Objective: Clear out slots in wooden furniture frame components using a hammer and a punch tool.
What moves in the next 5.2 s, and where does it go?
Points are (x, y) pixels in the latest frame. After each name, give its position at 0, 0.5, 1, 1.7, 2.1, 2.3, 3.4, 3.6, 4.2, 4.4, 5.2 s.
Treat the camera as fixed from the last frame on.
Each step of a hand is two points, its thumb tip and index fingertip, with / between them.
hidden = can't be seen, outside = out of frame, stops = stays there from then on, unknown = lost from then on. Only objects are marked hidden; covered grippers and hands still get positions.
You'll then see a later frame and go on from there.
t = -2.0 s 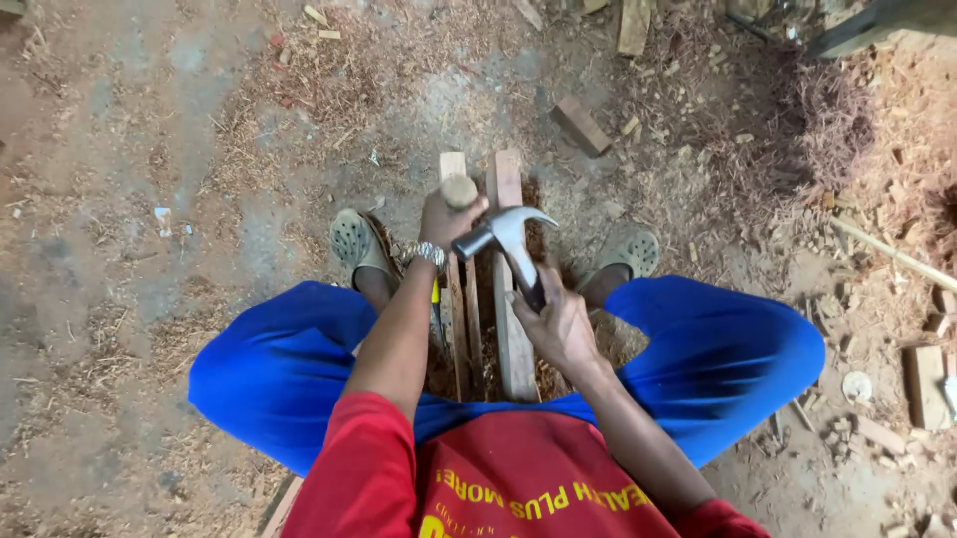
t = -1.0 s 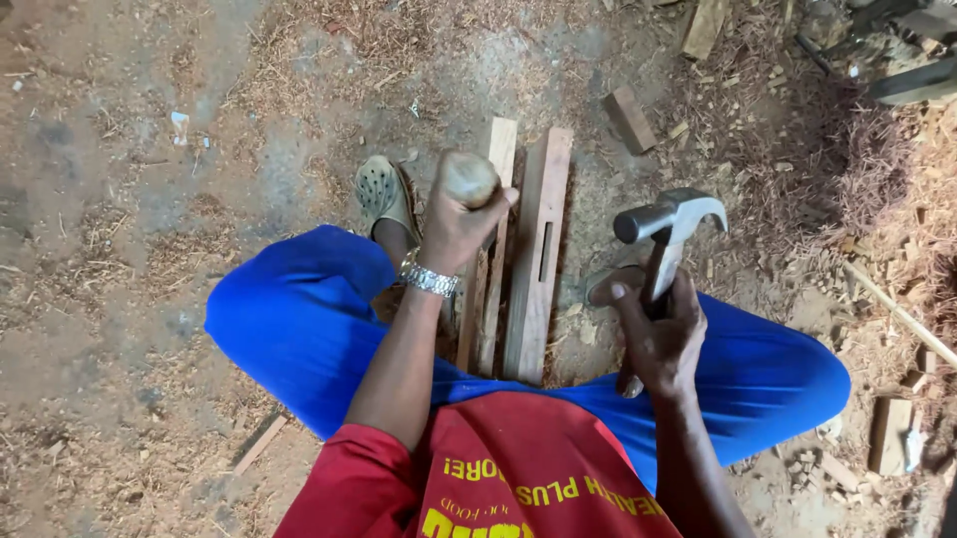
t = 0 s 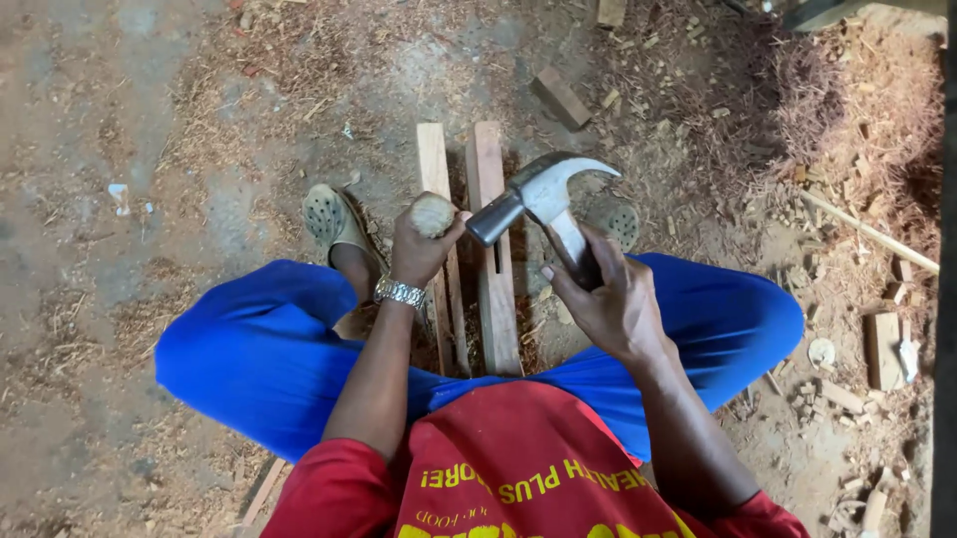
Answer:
claw hammer: (559, 229) (499, 225) (481, 229) (485, 232) (485, 238) (521, 243) (502, 249) (497, 243) (533, 253) (553, 241) (531, 227)
wooden-handled chisel: (432, 223) (432, 217) (445, 237) (445, 237) (450, 239) (455, 226) (450, 225) (442, 200) (416, 250) (410, 226) (437, 208)
left hand: (466, 217)/(453, 214) (470, 227)/(454, 207) (476, 233)/(461, 213) (475, 234)/(461, 208) (480, 240)/(471, 219) (482, 238)/(471, 210) (480, 236)/(472, 212) (463, 207)/(456, 189) (451, 246)/(440, 240) (446, 220)/(433, 219) (472, 206)/(454, 198)
right hand: (547, 272)/(577, 226) (507, 273)/(519, 216) (498, 268)/(499, 215) (510, 278)/(509, 214) (507, 285)/(511, 222) (509, 271)/(536, 224) (510, 277)/(530, 227) (499, 282)/(519, 237) (518, 290)/(530, 250) (526, 287)/(536, 250) (506, 265)/(538, 254)

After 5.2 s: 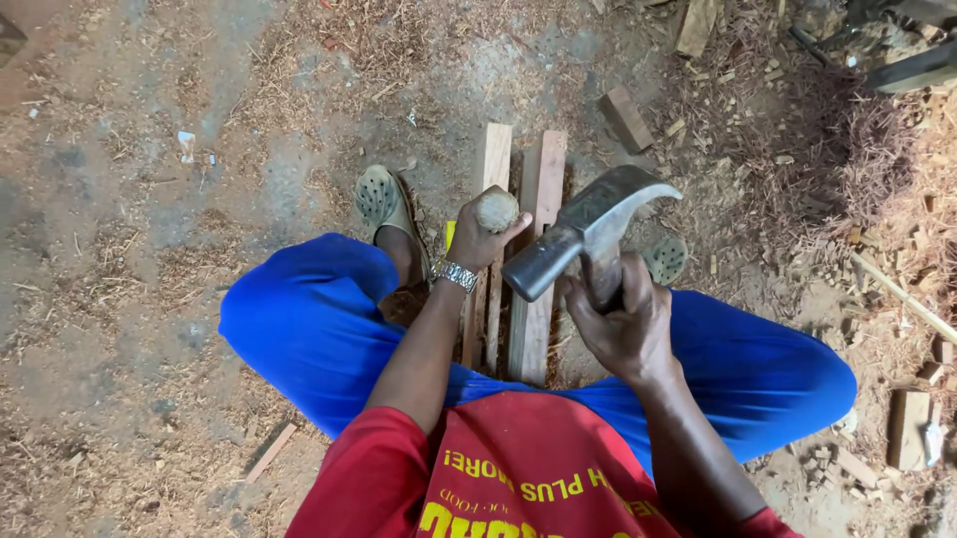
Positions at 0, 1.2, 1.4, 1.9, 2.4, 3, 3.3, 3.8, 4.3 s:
claw hammer: (598, 251) (658, 296) (554, 251) (550, 249) (554, 244) (581, 251) (585, 254) (590, 239) (582, 248)
wooden-handled chisel: (495, 215) (515, 222) (508, 227) (504, 224) (507, 224) (505, 265) (499, 187) (501, 151) (507, 196)
left hand: (529, 219)/(512, 209) (541, 229)/(527, 200) (537, 237)/(523, 199) (536, 233)/(523, 204) (533, 230)/(525, 197) (533, 253)/(516, 233) (532, 190)/(520, 190) (529, 160)/(516, 154) (538, 192)/(528, 184)
right hand: (567, 283)/(600, 278) (593, 290)/(629, 262) (568, 296)/(588, 267) (563, 288)/(582, 269) (564, 292)/(581, 275) (570, 297)/(596, 278) (569, 297)/(594, 286) stops

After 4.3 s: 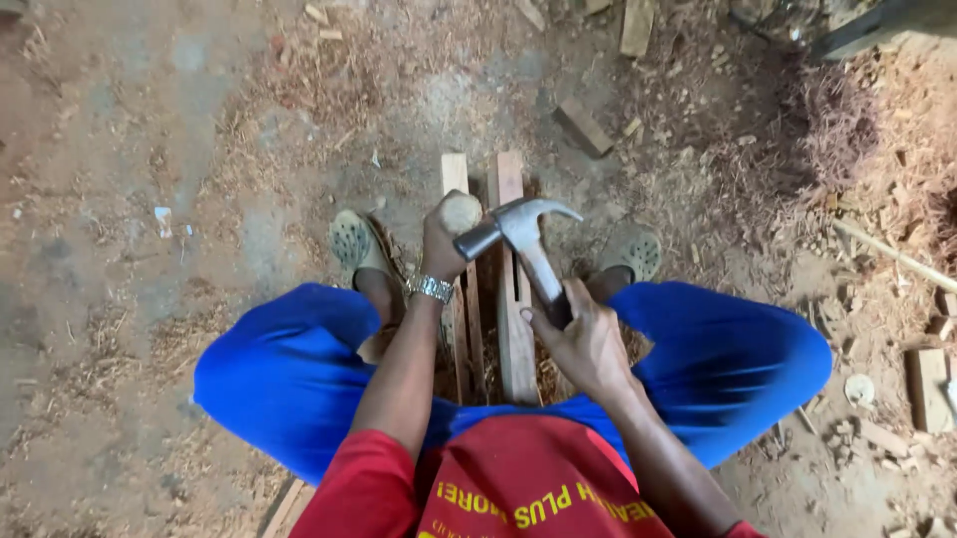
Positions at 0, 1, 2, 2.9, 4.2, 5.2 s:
claw hammer: (534, 260) (519, 252) (498, 233) (504, 246) (504, 232) (508, 244)
left hand: (490, 210)/(479, 203) (482, 221)/(467, 205) (489, 227)/(462, 189) (492, 224)/(478, 196) (493, 227)/(474, 189) (499, 231)/(482, 196)
right hand: (530, 308)/(558, 293) (523, 296)/(546, 270) (530, 282)/(537, 249) (539, 286)/(543, 241) (537, 278)/(546, 251) (534, 288)/(545, 256)

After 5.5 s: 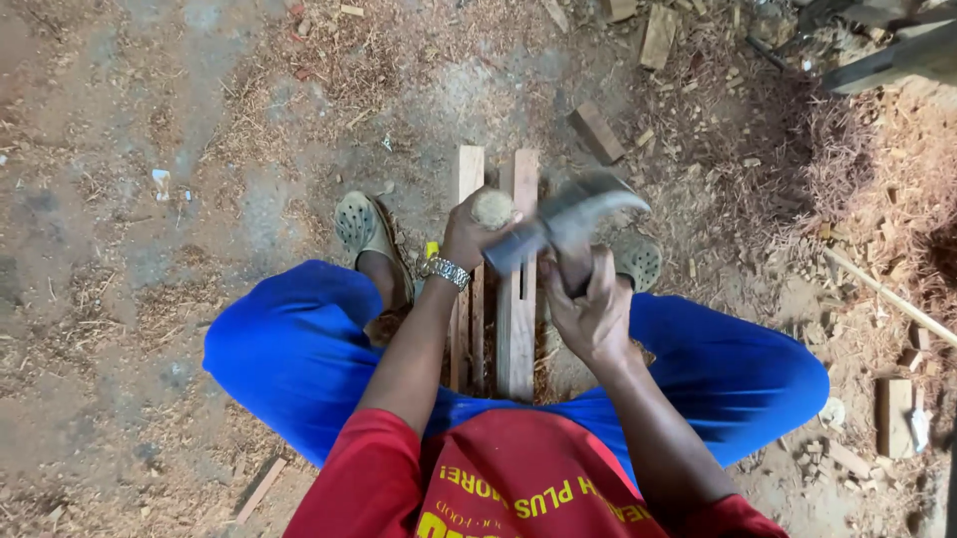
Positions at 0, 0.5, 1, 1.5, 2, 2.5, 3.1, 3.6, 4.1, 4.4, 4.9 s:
claw hammer: (571, 247) (574, 245) (557, 246) (530, 254) (550, 249) (531, 238) (559, 267) (550, 254) (550, 251) (629, 245) (644, 266)
wooden-handled chisel: (490, 214) (488, 215) (488, 215) (493, 311) (473, 218) (470, 222) (489, 233) (490, 225) (481, 257) (422, 107) (393, 233)
left hand: (519, 223)/(504, 195) (514, 222)/(504, 206) (509, 225)/(498, 212) (500, 305)/(497, 283) (504, 225)/(495, 218) (509, 233)/(500, 210) (514, 242)/(500, 213) (514, 244)/(503, 220) (505, 269)/(494, 256) (458, 106)/(445, 92) (394, 207)/(376, 215)
right hand: (551, 272)/(578, 257) (545, 276)/(580, 251) (550, 279)/(573, 264) (538, 297)/(554, 272) (542, 292)/(567, 270) (541, 281)/(557, 254) (542, 294)/(566, 266) (542, 286)/(565, 266) (544, 285)/(564, 276) (586, 257)/(597, 257) (605, 282)/(617, 276)

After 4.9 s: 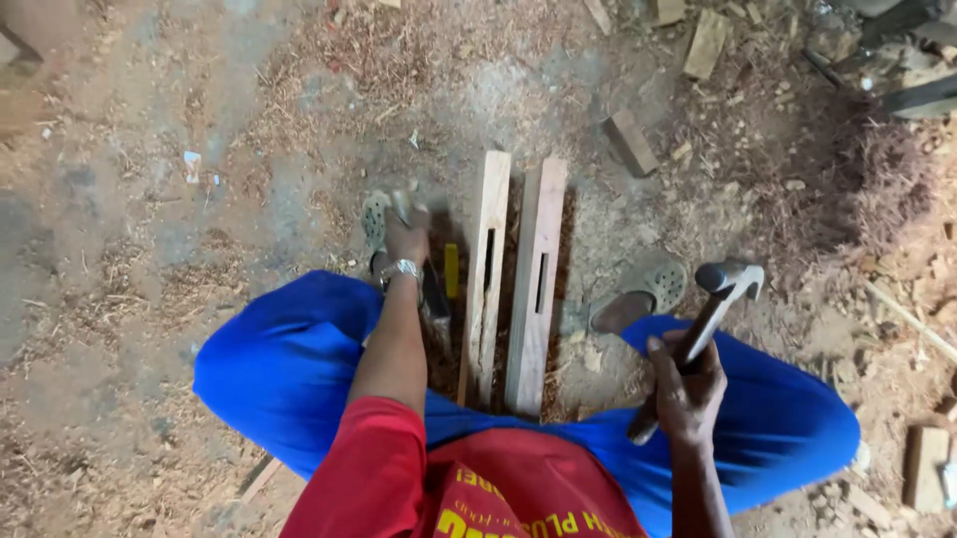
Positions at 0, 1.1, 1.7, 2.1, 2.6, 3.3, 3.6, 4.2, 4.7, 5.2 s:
claw hammer: (703, 329) (677, 304) (666, 315) (663, 320) (644, 319) (610, 285) (553, 255) (564, 253) (601, 287) (618, 294)
wooden-handled chisel: (417, 247) (463, 290) stops
yellow-handled punch tool: (452, 279) (454, 248) (495, 174) (507, 199) (535, 207) (528, 230) (525, 246) (525, 148) (528, 168) (534, 176)
left hand: (422, 204)/(402, 209) (463, 264)/(440, 248) (479, 159)/(476, 150) (512, 178)/(506, 161) (535, 188)/(523, 172) (550, 213)/(528, 217) (539, 233)/(536, 208) (540, 169)/(529, 167) (540, 166)/(525, 176) (541, 168)/(529, 181)
right hand: (653, 340)/(668, 334) (633, 323)/(647, 318) (624, 336)/(639, 329) (620, 345)/(637, 337) (606, 348)/(626, 338) (581, 321)/(611, 313) (566, 298)/(586, 273) (571, 310)/(589, 300) (590, 328)/(614, 312) (602, 332)/(628, 320)

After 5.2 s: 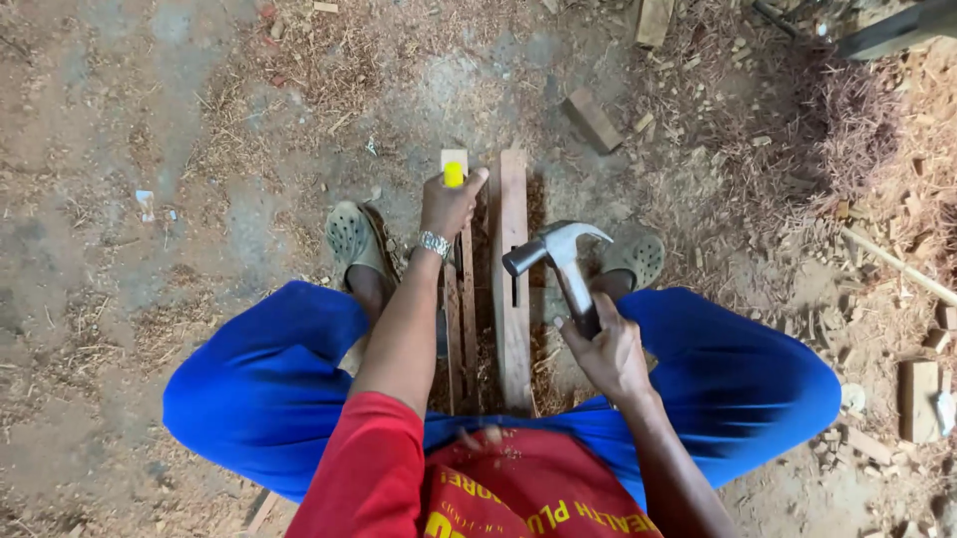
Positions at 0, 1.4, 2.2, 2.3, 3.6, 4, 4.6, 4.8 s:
claw hammer: (573, 279) (623, 375) (535, 358) (534, 392) (535, 361) (537, 403) (545, 359) (542, 357)
yellow-handled punch tool: (453, 179) (503, 344) (477, 316) (480, 331) (476, 325) (476, 333) (466, 309) (474, 304)
left hand: (484, 174)/(475, 188) (524, 369)/(536, 356) (472, 343)/(505, 331) (474, 348)/(502, 332) (478, 343)/(496, 327) (471, 349)/(490, 334) (476, 317)/(488, 315) (474, 321)/(491, 313)
right hand: (563, 318)/(586, 303) (587, 358)/(606, 362) (563, 372)/(568, 354) (560, 383)/(564, 368) (566, 369)/(571, 352) (562, 385)/(563, 370) (565, 361)/(570, 348) (567, 366)/(566, 352)

